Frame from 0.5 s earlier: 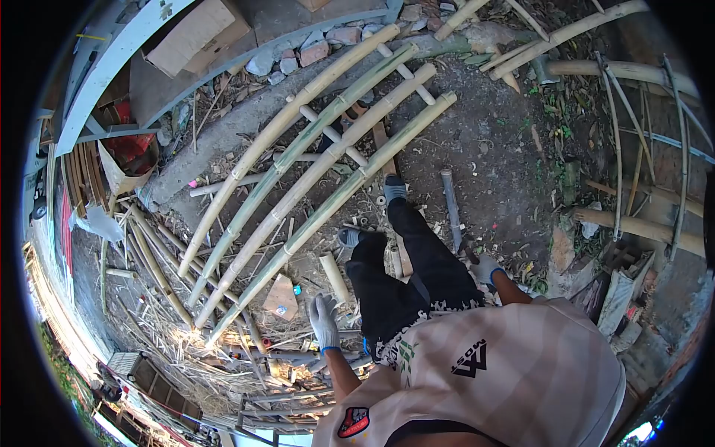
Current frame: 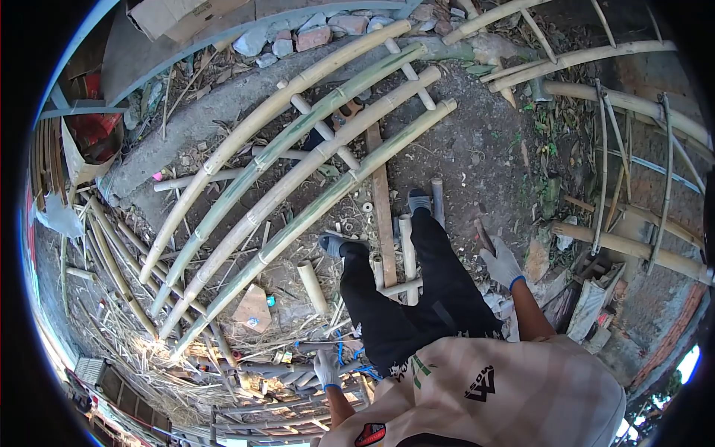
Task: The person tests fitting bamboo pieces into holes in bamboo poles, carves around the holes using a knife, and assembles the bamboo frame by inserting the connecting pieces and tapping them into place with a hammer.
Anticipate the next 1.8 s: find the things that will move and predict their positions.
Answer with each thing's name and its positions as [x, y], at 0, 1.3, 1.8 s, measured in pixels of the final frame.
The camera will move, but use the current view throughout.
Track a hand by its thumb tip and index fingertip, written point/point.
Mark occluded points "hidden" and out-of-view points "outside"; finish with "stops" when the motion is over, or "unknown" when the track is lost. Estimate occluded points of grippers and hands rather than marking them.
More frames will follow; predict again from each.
four-pole bamboo frame: [281, 165] [300, 157] [328, 163]
hammer: [484, 236] [485, 196] [500, 181]
left hand: [317, 349]/[323, 349] [287, 105]/[273, 95] [319, 145]/[304, 124]
right hand: [483, 250]/[488, 237] [487, 205]/[489, 206] [497, 188]/[503, 181]

